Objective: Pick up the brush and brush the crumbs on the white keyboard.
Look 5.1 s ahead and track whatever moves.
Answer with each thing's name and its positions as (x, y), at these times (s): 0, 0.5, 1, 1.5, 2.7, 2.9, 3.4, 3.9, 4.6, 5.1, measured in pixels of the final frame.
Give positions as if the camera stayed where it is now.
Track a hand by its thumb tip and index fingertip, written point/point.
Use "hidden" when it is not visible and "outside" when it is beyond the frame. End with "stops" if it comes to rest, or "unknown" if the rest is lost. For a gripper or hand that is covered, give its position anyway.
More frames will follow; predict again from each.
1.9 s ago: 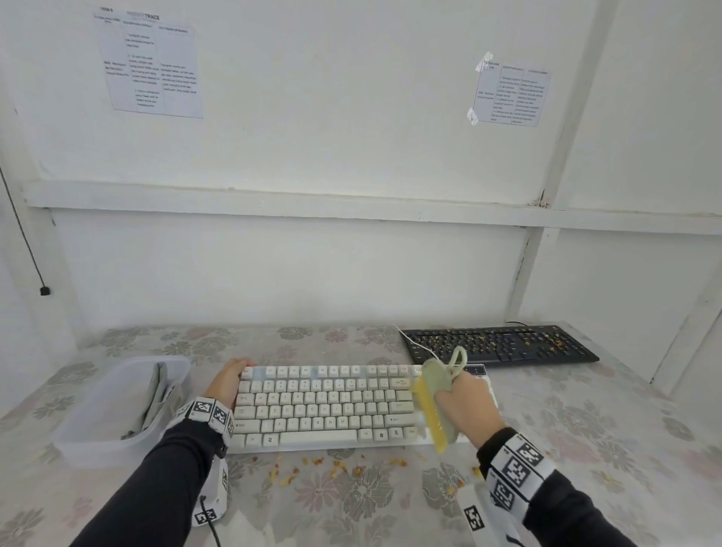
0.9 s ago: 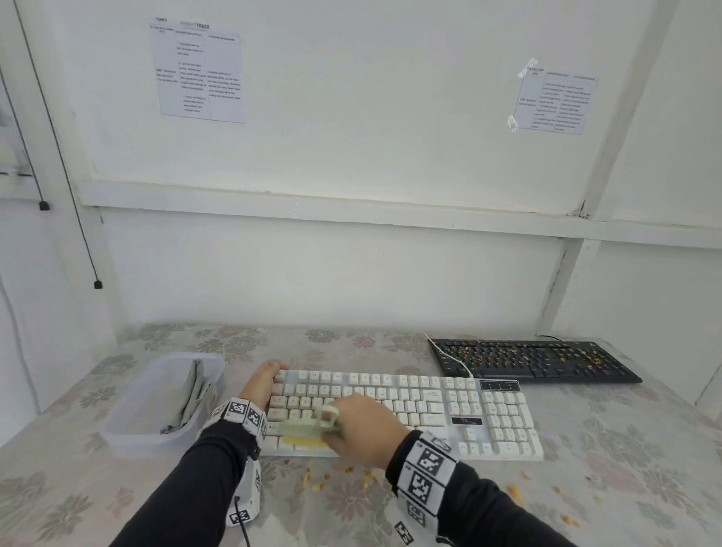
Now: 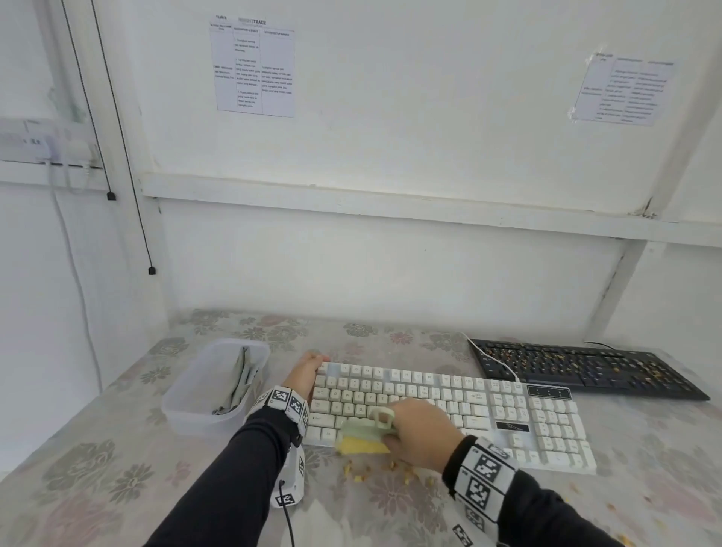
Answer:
green hand brush with yellow bristles: (365, 434) (497, 436) (542, 448) (540, 442) (437, 391) (372, 400) (412, 394) (358, 401) (469, 406) (386, 403)
right hand: (383, 425)/(385, 430) (506, 432)/(505, 430) (564, 440)/(541, 428) (564, 439)/(539, 427) (443, 388)/(441, 380) (387, 396)/(397, 396) (421, 385)/(427, 389) (374, 392)/(388, 397) (477, 408)/(484, 409) (396, 405)/(409, 402)

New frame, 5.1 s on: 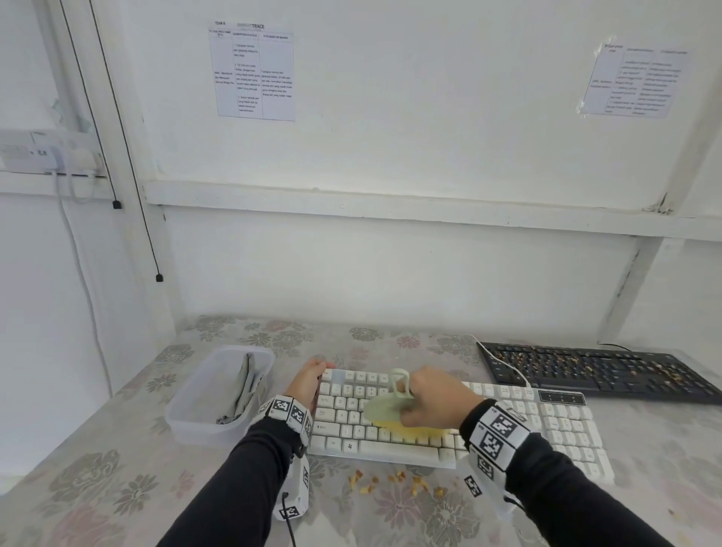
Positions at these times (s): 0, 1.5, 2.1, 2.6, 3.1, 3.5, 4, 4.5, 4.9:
green hand brush with yellow bristles: (391, 412) (422, 396) (338, 390) (430, 360) (414, 388) (340, 378) (484, 362) (399, 368) (345, 358)
right hand: (402, 413)/(416, 410) (429, 402)/(435, 395) (348, 392)/(358, 392) (438, 362)/(432, 357) (420, 388)/(420, 383) (347, 379)/(353, 385) (489, 361)/(478, 348) (404, 369)/(403, 366) (349, 356)/(353, 360)

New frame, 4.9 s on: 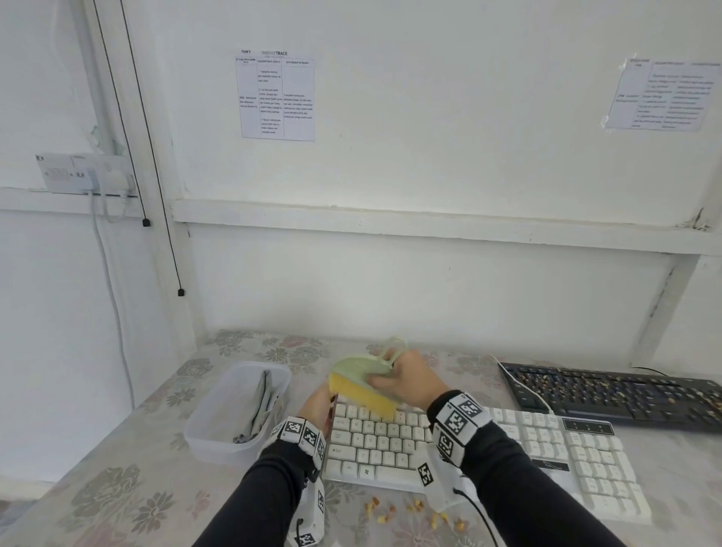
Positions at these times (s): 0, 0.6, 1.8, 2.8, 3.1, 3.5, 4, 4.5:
green hand brush with yellow bristles: (362, 379) (443, 447) (525, 475) (357, 453) (432, 467) (589, 484) (622, 418) (660, 448)
right hand: (366, 378)/(370, 382) (450, 455)/(458, 442) (535, 480)/(537, 474) (366, 452)/(380, 456) (441, 464)/(453, 476) (606, 490)/(591, 477) (635, 420)/(633, 408) (666, 429)/(685, 452)

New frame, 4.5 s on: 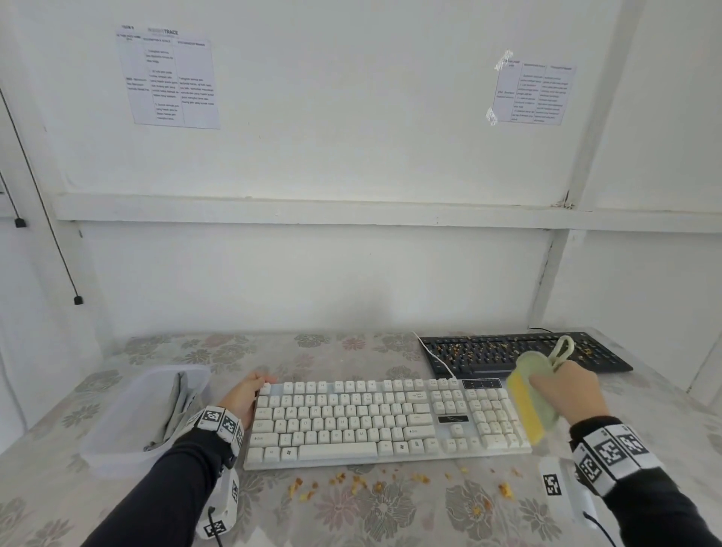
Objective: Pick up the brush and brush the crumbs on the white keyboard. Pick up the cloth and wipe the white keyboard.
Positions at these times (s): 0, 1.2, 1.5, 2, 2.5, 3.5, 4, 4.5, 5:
green hand brush with yellow bristles: (534, 389) (492, 410) (381, 371) (151, 378) (116, 404) (145, 412) stops
grey cloth: (175, 411) (175, 411) (175, 411) (175, 411) (167, 400) (152, 381) (255, 360) (355, 419) (361, 429)
left hand: (263, 382)/(272, 386) (266, 399)/(269, 403) (265, 403)/(271, 399) (102, 391)/(101, 381) (118, 405)/(118, 400) (110, 419)/(125, 402) (101, 416)/(112, 418) (224, 381)/(226, 365) (261, 386)/(261, 391)
right hand: (536, 372)/(547, 388) (488, 376)/(492, 392) (387, 359)/(397, 366) (142, 358)/(154, 352) (87, 388)/(107, 389) (162, 392)/(179, 398) (266, 359)/(263, 340) (345, 396)/(360, 404) (353, 409)/(360, 408)

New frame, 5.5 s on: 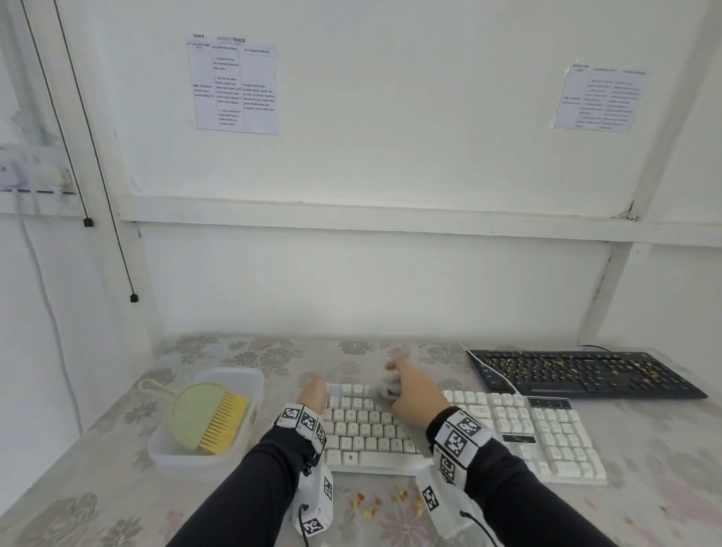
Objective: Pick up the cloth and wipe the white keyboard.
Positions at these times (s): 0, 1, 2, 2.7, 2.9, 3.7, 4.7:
grey cloth: (389, 397) (403, 383) (465, 384) (518, 370) (391, 372) (383, 398) (586, 404)
left hand: (317, 381)/(317, 388) (319, 377)/(324, 390) (318, 380)/(335, 391) (317, 380)/(331, 387) (319, 379)/(334, 391) (318, 379)/(333, 392) (317, 378)/(333, 384)
right hand: (376, 392)/(381, 370) (406, 376)/(404, 388) (479, 380)/(456, 372) (533, 379)/(517, 355) (398, 368)/(380, 356) (396, 392)/(383, 388) (603, 406)/(579, 392)

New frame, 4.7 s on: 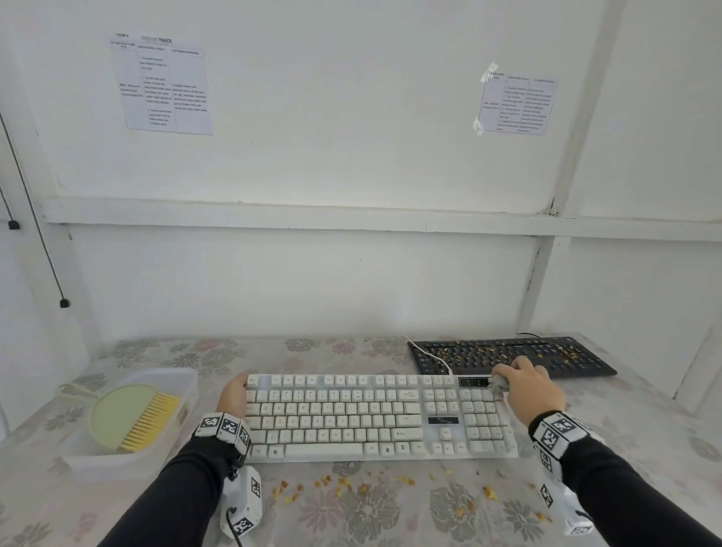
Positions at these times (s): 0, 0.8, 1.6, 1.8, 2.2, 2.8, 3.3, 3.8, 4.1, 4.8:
grey cloth: (499, 383) (250, 406) (331, 400) (353, 403) (403, 403) (461, 402) (502, 398) (392, 364) (272, 405) (262, 418)
left hand: (250, 374)/(266, 378) (250, 378)/(254, 392) (252, 376)/(260, 387) (254, 374)/(264, 383) (254, 374)/(258, 384) (247, 375)/(265, 382) (246, 375)/(263, 382) (249, 376)/(260, 384) (250, 378)/(258, 386) (249, 380)/(257, 392)
right hand: (511, 384)/(493, 373) (261, 397)/(250, 394) (345, 400)/(331, 391) (366, 400)/(352, 391) (417, 402)/(401, 388) (477, 403)/(454, 384) (516, 400)/(496, 390) (396, 365)/(385, 350) (279, 400)/(265, 393) (276, 414)/(266, 404)

